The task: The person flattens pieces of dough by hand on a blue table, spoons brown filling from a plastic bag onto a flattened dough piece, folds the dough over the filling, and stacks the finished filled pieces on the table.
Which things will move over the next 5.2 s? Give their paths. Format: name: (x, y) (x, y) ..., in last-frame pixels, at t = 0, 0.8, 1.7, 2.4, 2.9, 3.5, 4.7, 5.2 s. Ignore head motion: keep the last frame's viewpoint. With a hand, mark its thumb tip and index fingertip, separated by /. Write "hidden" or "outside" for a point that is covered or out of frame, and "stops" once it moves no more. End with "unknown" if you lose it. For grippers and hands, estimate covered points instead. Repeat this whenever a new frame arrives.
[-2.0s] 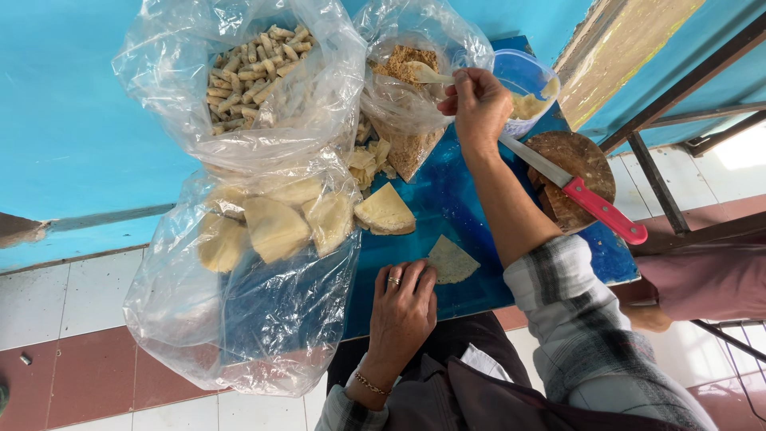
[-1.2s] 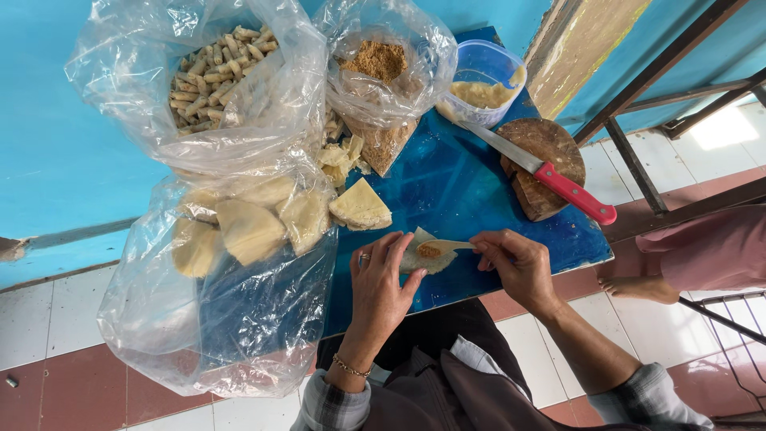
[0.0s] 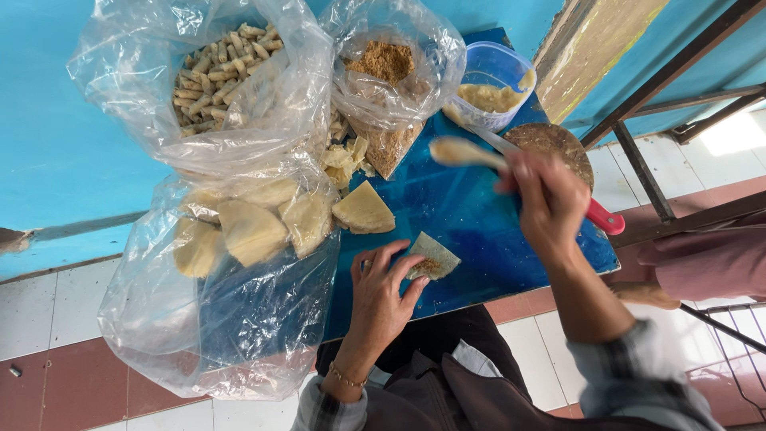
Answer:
small pale plastic spoon: (469, 154) (391, 82) stops
thin triangular dough wrapper: (432, 259) (429, 259) (423, 251) (424, 247) (424, 247) (423, 243) (418, 237) (410, 233)
left hand: (424, 278)/(417, 259) (408, 268)/(401, 267) (416, 274)/(419, 264) (418, 262)/(413, 253) (417, 257)/(414, 255) (418, 257)/(416, 253) (415, 251)/(416, 230) (408, 242)/(406, 228)
right hand: (522, 166)/(513, 159) (454, 269)/(460, 259) (431, 281)/(430, 265) (430, 274)/(428, 260) (426, 272)/(429, 259) (427, 263)/(430, 254) (425, 262)/(426, 228) (418, 234)/(416, 224)

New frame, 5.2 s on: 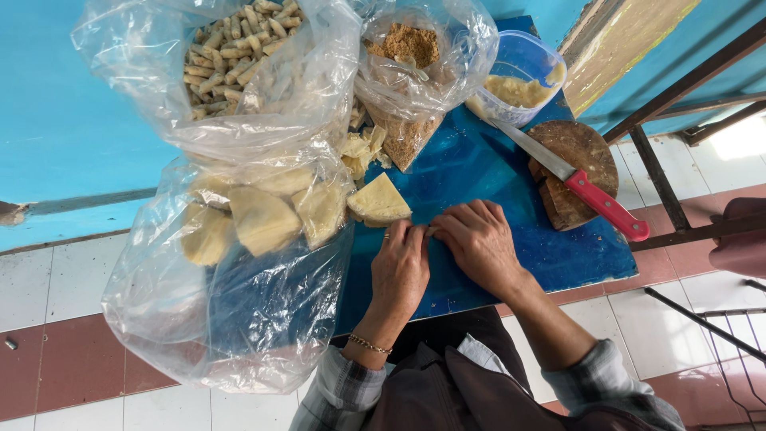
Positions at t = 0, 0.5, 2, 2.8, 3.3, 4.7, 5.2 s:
thin triangular dough wrapper: hidden hidden (377, 191) (376, 193) (393, 170) (442, 267) (442, 267)
left hand: (424, 240)/(423, 226) (383, 266)/(385, 257) (383, 250)/(380, 217) (382, 248)/(381, 208) (382, 249)/(378, 211) (422, 297)/(425, 283) (418, 296)/(423, 282)
right hand: (435, 233)/(434, 222) (340, 138)/(326, 113) (388, 198)/(387, 190) (384, 213)/(391, 192) (400, 156)/(398, 158) (524, 160)/(524, 135) (523, 101)/(515, 79)

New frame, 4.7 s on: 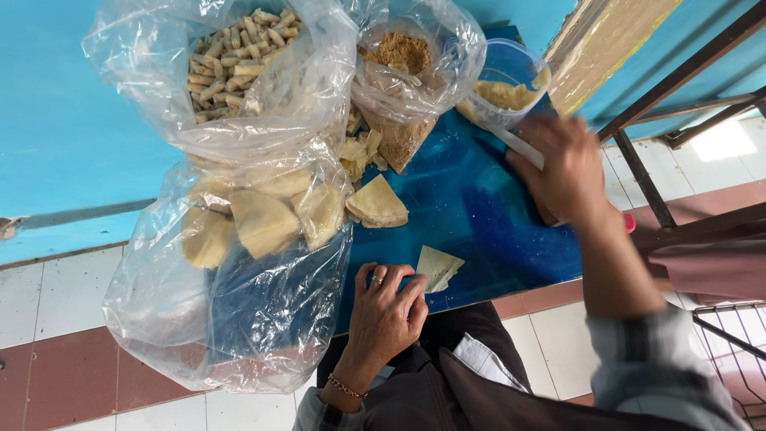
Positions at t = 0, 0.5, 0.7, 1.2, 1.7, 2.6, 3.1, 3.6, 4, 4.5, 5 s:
small pale plastic spoon: (408, 78) (408, 78) (408, 78) (408, 78) (408, 78) (408, 78) (408, 78) (408, 78) (410, 72) (412, 64) (414, 57)
right hand: (515, 159)/(514, 134) (512, 103)/(503, 82) (470, 100)/(456, 80) (535, 125)/(528, 102) (526, 119)/(520, 103) (474, 236)/(441, 239) (471, 246)/(441, 239) (485, 185)/(473, 172) (404, 74)/(419, 71) (409, 55)/(405, 66) (428, 56)/(422, 52)

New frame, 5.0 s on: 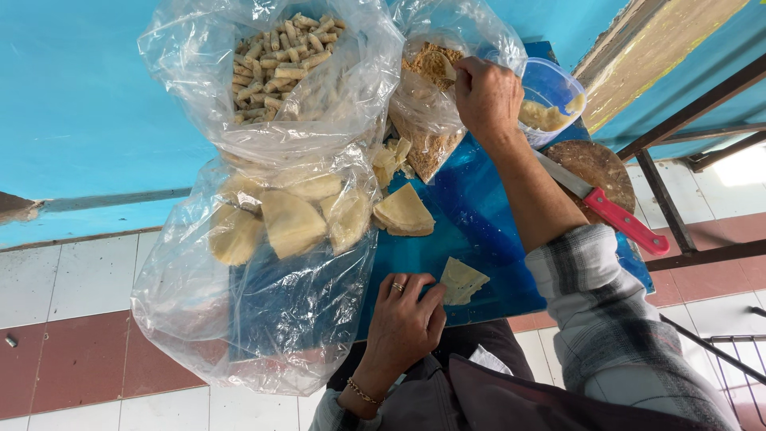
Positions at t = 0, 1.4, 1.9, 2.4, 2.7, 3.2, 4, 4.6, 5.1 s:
small pale plastic spoon: (451, 71) (471, 280) (470, 282) (470, 283) (469, 281) (480, 189) (445, 85) stops
left hand: (437, 305)/(439, 293) (460, 302)/(442, 260) (466, 302)/(453, 256) (460, 305)/(448, 263) (455, 306)/(445, 266) (440, 308)/(430, 294) (444, 299)/(438, 298) (460, 303)/(455, 287) (454, 290)/(452, 287)
right hand: (464, 70)/(459, 66) (500, 283)/(490, 270) (503, 295)/(490, 279) (502, 293)/(491, 279) (500, 294)/(489, 280) (516, 199)/(504, 190) (487, 286)/(489, 274) (481, 296)/(477, 279) (467, 292)/(462, 283)

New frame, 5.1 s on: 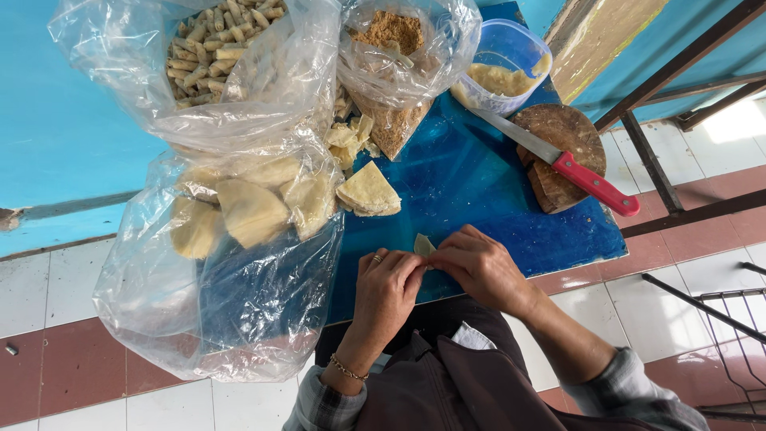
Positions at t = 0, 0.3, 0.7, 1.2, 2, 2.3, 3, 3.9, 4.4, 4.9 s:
thin triangular dough wrapper: (424, 249) (422, 248) (424, 248) (420, 243) (422, 241) (422, 238) (424, 239) (419, 235) (414, 227) (407, 202)
left hand: (424, 267)/(421, 264) (420, 259)/(413, 256) (421, 261)/(417, 254) (425, 263)/(420, 259) (425, 259)/(420, 253) (420, 252)/(417, 247) (422, 253)/(417, 245) (419, 244)/(414, 237) (415, 238)/(410, 225) (414, 248)/(408, 232)
right hand: (437, 269)/(431, 260) (428, 259)/(432, 250) (440, 275)/(432, 263) (427, 253)/(427, 247) (428, 252)/(425, 245) (432, 254)/(423, 239) (429, 243)/(429, 236) (432, 243)/(430, 231) (432, 235)/(421, 221) (417, 209)/(408, 185)

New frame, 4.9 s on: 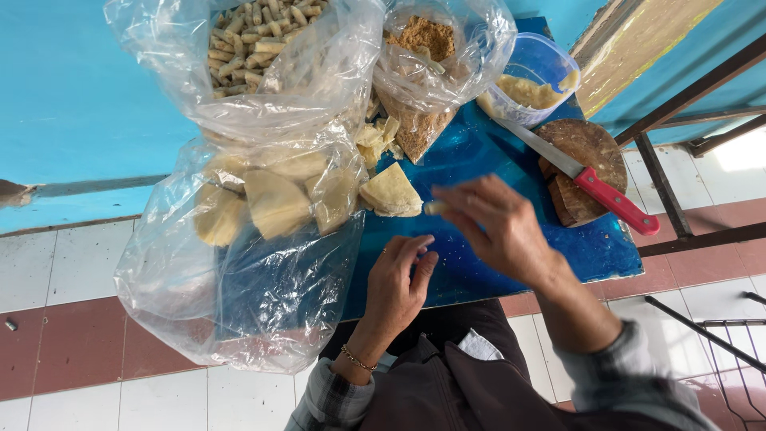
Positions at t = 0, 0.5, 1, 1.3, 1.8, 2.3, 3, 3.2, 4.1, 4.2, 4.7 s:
small stack of dough wrappers: hidden hidden (379, 183) (382, 183) (421, 144) (423, 247) (423, 255) (410, 252) (421, 246) (420, 246) (428, 252)
thin translucent dough wrapper: hidden hidden hidden hidden hidden hidden (443, 244) (476, 217) (448, 219) stops
left hand: (434, 255)/(430, 239) (412, 246)/(416, 239) (389, 239)/(390, 231) (400, 240)/(397, 219) (410, 233)/(395, 200) (408, 250)/(421, 228) (417, 260)/(423, 235) (390, 254)/(401, 232) (394, 252)/(414, 227) (394, 253)/(412, 227) (406, 258)/(418, 231)
right hand: (444, 216)/(438, 192) (351, 142)/(350, 135) (388, 207)/(389, 188) (395, 187)/(395, 178) (433, 130)/(428, 135) (431, 271)/(430, 247) (454, 250)/(451, 244) (488, 216)/(482, 210) (429, 270)/(428, 251) (429, 273)/(428, 253) (442, 264)/(442, 252)

